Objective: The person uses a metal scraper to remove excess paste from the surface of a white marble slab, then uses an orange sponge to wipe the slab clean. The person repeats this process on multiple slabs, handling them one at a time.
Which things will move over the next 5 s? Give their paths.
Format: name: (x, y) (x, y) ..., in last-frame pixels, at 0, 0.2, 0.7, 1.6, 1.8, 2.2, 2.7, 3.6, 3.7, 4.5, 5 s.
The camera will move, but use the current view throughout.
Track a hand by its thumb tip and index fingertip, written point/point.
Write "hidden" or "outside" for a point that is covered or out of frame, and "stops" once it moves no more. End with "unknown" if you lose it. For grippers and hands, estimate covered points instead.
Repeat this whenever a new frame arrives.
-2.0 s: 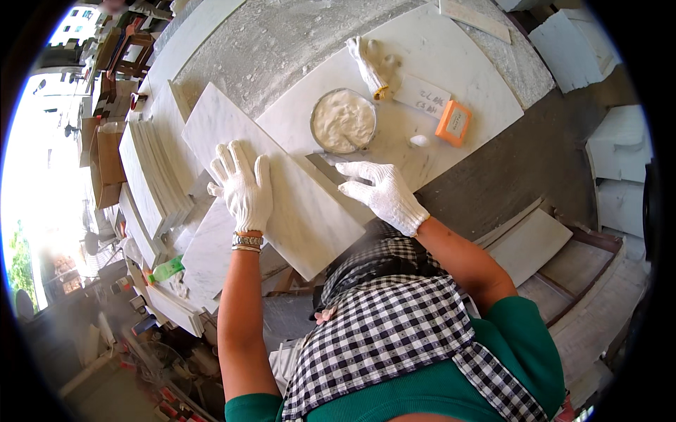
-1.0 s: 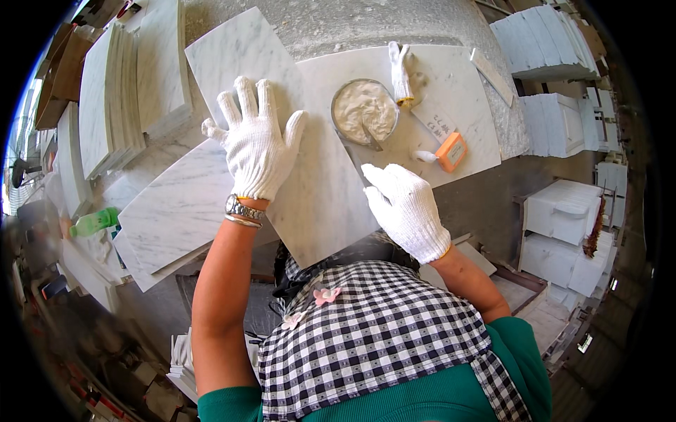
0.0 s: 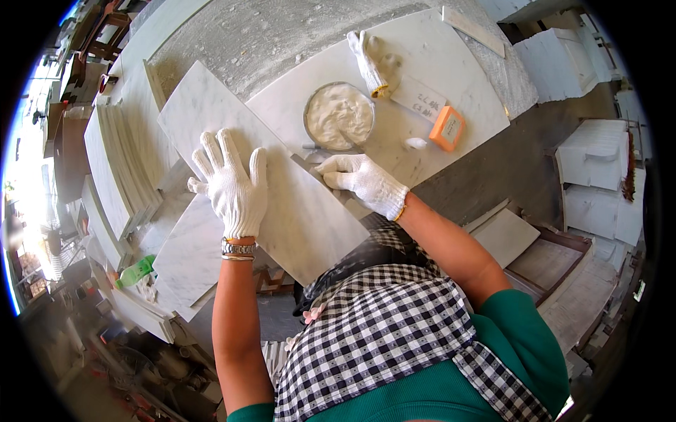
white marble slab: (262, 177) (261, 177) (258, 175) (260, 176) (262, 173) (257, 176) (255, 175) (265, 169) (276, 164) (260, 173) (272, 169)
orange sponge block: (448, 128) (448, 128) (448, 128) (439, 140) (346, 159) (363, 224) (326, 202) (307, 149) (302, 125) (302, 138) (301, 147)
metal scraper blade: (308, 168) (323, 189) (353, 134) (346, 139) stops
right hand: (323, 178)/(314, 177) (336, 194)/(326, 192) (370, 140)/(365, 135) (439, 135)/(432, 92) (346, 152)/(331, 112) (355, 217)/(334, 195) (327, 205)/(304, 194) (303, 149)/(295, 122) (293, 138)/(285, 111) (374, 210)/(337, 212) (300, 162)/(279, 136)

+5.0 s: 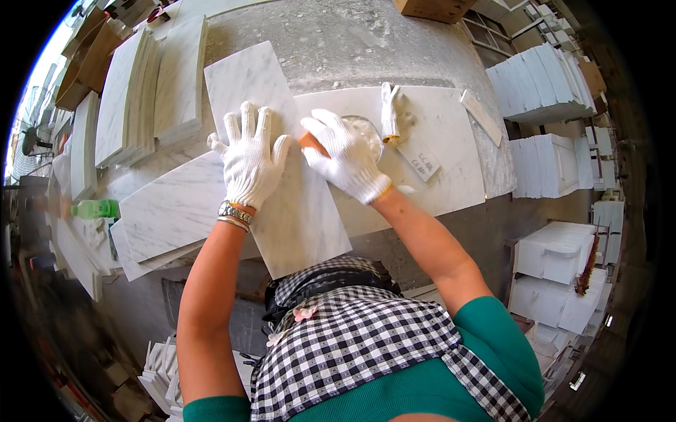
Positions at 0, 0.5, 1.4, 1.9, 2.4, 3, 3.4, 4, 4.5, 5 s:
white marble slab: (276, 164) (275, 162) (272, 163) (270, 165) (266, 166) (271, 163) (260, 160) (260, 157) stops
orange sponge block: (315, 150) (299, 105) (321, 164) (316, 155) (359, 235) (311, 124) (414, 224) (426, 186) (439, 183) (439, 183)
left hand: (279, 138)/(259, 109) (281, 140)/(261, 111) (274, 138)/(255, 111) (270, 137)/(254, 111) (270, 136)/(253, 111) (277, 137)/(260, 110) (276, 140)/(254, 112) (321, 238)/(297, 195) (290, 239)/(249, 208) (247, 256)/(233, 238)
right hand: (308, 163)/(302, 134) (291, 110)/(287, 85) (311, 159)/(313, 135) (308, 147)/(308, 134) (359, 251)/(346, 227) (305, 128)/(306, 94) (407, 219)/(418, 192) (407, 176)/(425, 145) (229, 123)/(242, 76) (203, 170)/(195, 130)

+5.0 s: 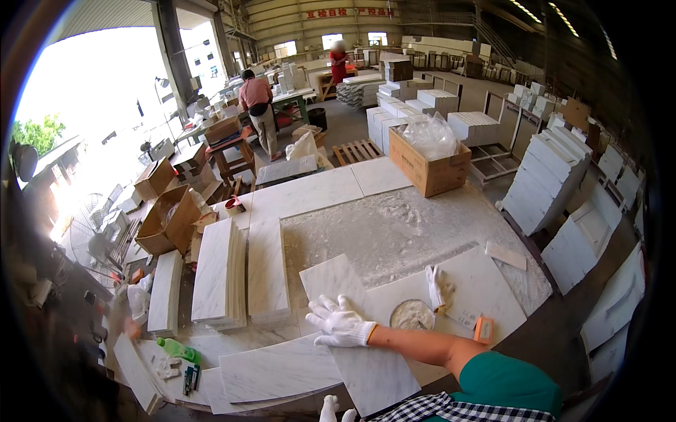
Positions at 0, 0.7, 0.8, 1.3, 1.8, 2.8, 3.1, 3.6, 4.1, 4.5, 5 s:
white marble slab: (357, 332) (357, 337) (352, 340) (329, 365) (332, 362) (340, 364) (340, 362) (342, 366) (339, 369) (340, 366) (342, 363)
orange sponge block: (484, 329) (484, 329) (484, 329) (484, 329) (484, 329) (484, 329) (484, 329) (484, 329) (484, 329) (477, 325) (491, 308)
left hand: (342, 403)/(329, 392) (339, 408)/(346, 408) (322, 408)/(331, 409) (243, 364)/(245, 361) (252, 343)/(248, 349) (359, 333)/(347, 317) (360, 331)/(349, 317) (360, 331)/(348, 315) (358, 330)/(347, 315) (366, 324)/(356, 309) (353, 329)/(345, 315)
right hand: (312, 341)/(305, 313) (328, 274)/(340, 262) (339, 275)/(352, 266) (404, 338)/(409, 328) (400, 345)/(413, 324) (398, 341)/(407, 310) (399, 342)/(407, 309) (402, 344)/(407, 315) (440, 342)/(436, 326) (482, 325)/(496, 305) (487, 306)/(493, 287)

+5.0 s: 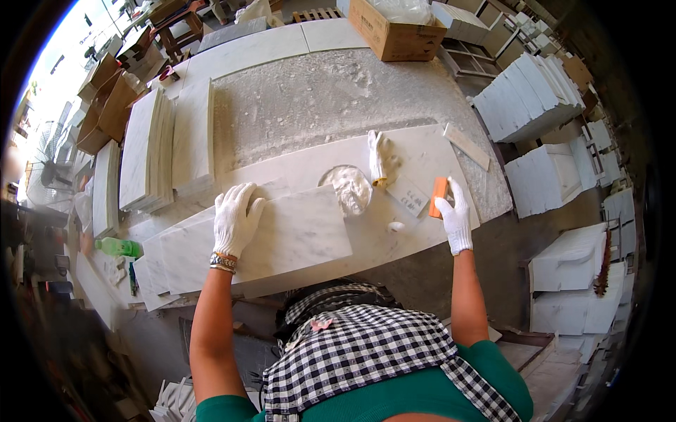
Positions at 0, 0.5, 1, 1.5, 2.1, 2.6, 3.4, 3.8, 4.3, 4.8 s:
orange sponge block: (438, 197) (372, 203) (415, 199) (424, 206) stops
long narrow metal blade: hidden hidden hidden hidden hidden hidden (365, 194) (362, 192) (360, 197) (284, 250)
small white glue bottle: (396, 227) (396, 227) (396, 227) (404, 229) (326, 213) (275, 201) (190, 240) (141, 266) (146, 263) (146, 263)
left hand: (266, 194)/(257, 176) (263, 197)/(255, 180) (272, 194)/(266, 176) (260, 202)/(257, 198) (327, 210)/(323, 191) (295, 201)/(286, 189) (206, 234)/(191, 222) (149, 245)/(140, 242) (177, 277)/(159, 263) (299, 266)/(302, 269)
right hand: (433, 194)/(444, 173) (371, 197)/(372, 176) (422, 219)/(430, 199) (387, 221)/(396, 213) (338, 221)/(340, 198) (359, 192)/(362, 188) (373, 199)/(370, 183) (376, 201)/(375, 187) (369, 223)/(369, 201) (317, 268)/(310, 242)

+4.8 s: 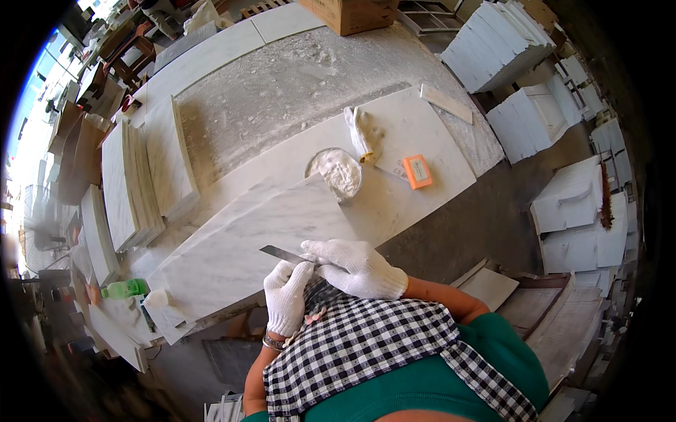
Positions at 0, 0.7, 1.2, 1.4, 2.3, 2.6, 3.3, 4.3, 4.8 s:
metal scraper blade: hidden (352, 187) (337, 218) (342, 214) (375, 219) (362, 219) (369, 222) (318, 250) (318, 250)
long narrow metal blade: (285, 254) (269, 243) (307, 229) (306, 227) (316, 219) (327, 222) (328, 230) (314, 237) (314, 236)
left hand: (304, 265)/(308, 267) (277, 263)/(272, 244) (334, 235)/(336, 225) (329, 234)/(332, 227) (327, 239)/(333, 237) (328, 249)/(332, 244) (321, 255)/(327, 255) (311, 261)/(320, 260) (313, 261)/(320, 260)
right hand: (322, 265)/(308, 241) (360, 193)/(356, 178) (345, 238)/(341, 209) (358, 220)/(357, 199) (371, 210)/(360, 209) (362, 214)/(353, 216) (372, 228)/(366, 221) (327, 255)/(324, 248) (326, 255)/(326, 250)

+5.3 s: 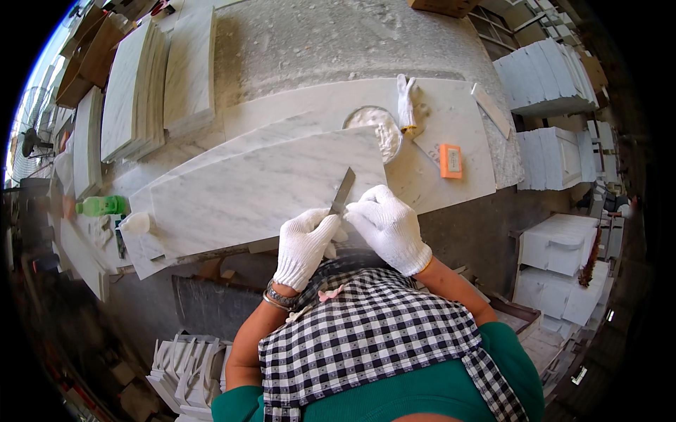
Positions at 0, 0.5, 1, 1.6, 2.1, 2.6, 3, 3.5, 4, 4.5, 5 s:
metal scraper blade: (344, 210) (333, 214) (337, 199) (357, 178) (337, 187) (335, 197) (338, 200) (342, 194) (355, 179) (369, 173) (345, 216)
left hand: (335, 217)/(340, 219) (331, 218)/(336, 219) (331, 218)/(335, 218) (329, 216)/(333, 219) (319, 216)/(326, 229) (316, 215)/(321, 220) (322, 214)/(328, 216) (329, 215)/(334, 218) (333, 221)/(341, 225) (329, 217)/(345, 225) (329, 217)/(338, 222)
right hand: (354, 212)/(354, 206) (351, 212)/(352, 207) (353, 200)/(356, 194) (355, 193)/(359, 193) (344, 196)/(352, 198) (344, 203)/(352, 202) (354, 204)/(357, 201) (352, 200)/(357, 197) (370, 177)/(361, 180) (377, 176)/(374, 174) (352, 221)/(354, 215)

